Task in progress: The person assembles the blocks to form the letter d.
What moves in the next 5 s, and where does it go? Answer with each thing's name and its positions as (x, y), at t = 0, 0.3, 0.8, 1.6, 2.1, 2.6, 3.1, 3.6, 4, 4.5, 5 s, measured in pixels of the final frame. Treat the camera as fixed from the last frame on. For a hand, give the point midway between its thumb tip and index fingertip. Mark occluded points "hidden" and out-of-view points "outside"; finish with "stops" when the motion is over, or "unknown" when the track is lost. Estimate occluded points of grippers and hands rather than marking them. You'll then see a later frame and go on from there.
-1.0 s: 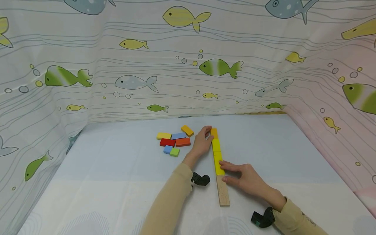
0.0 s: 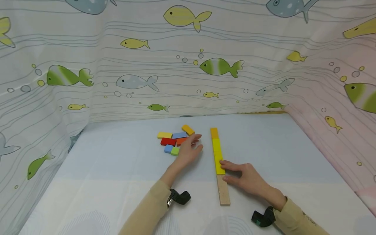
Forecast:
orange-red rectangular block: (180, 141) (180, 141) (180, 141) (180, 141) (184, 142) (184, 142) (186, 142) (188, 145) (191, 146) (196, 149) (202, 151)
left hand: (199, 140) (191, 147) (180, 147) (173, 142) (174, 143) (175, 142) (177, 141) (180, 144) (182, 145) (187, 148) (194, 150)

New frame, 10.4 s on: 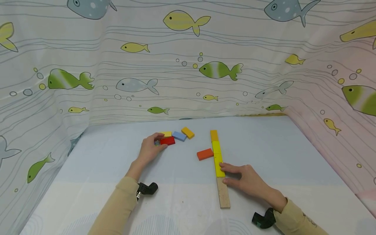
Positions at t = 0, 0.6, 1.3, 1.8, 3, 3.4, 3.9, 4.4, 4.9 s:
dark red rectangular block: (167, 141) (167, 141) (170, 144) (174, 146) (187, 157) (188, 160) stops
left hand: (161, 140) (161, 141) (165, 143) (167, 145) (181, 157) (183, 159) (181, 160) (181, 161) (184, 162)

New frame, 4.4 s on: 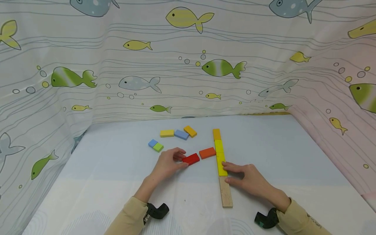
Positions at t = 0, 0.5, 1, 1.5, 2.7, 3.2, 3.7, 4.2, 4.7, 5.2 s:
left hand: (183, 160) (186, 161) (186, 161) (186, 161) (185, 158) (177, 144) (175, 137) (177, 134) (178, 135) (181, 136)

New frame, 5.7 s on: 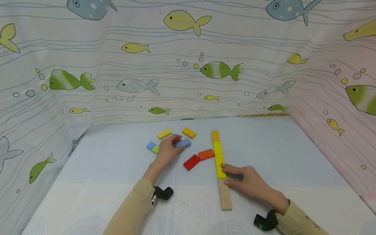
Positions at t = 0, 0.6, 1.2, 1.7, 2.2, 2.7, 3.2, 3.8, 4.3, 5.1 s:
long light blue block: (183, 144) (179, 153) (176, 165) (175, 170) (177, 172) (180, 174) stops
left hand: (179, 142) (175, 152) (172, 165) (171, 171) (174, 174) (177, 177) stops

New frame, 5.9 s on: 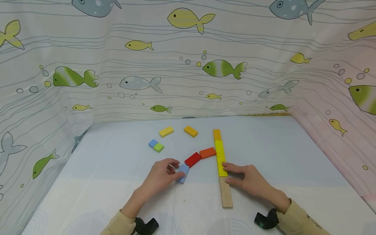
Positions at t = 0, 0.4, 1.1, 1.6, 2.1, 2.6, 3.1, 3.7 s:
left hand: (178, 170) (179, 160) (182, 137) (187, 131) (189, 132) (188, 133) (186, 134) (185, 136)

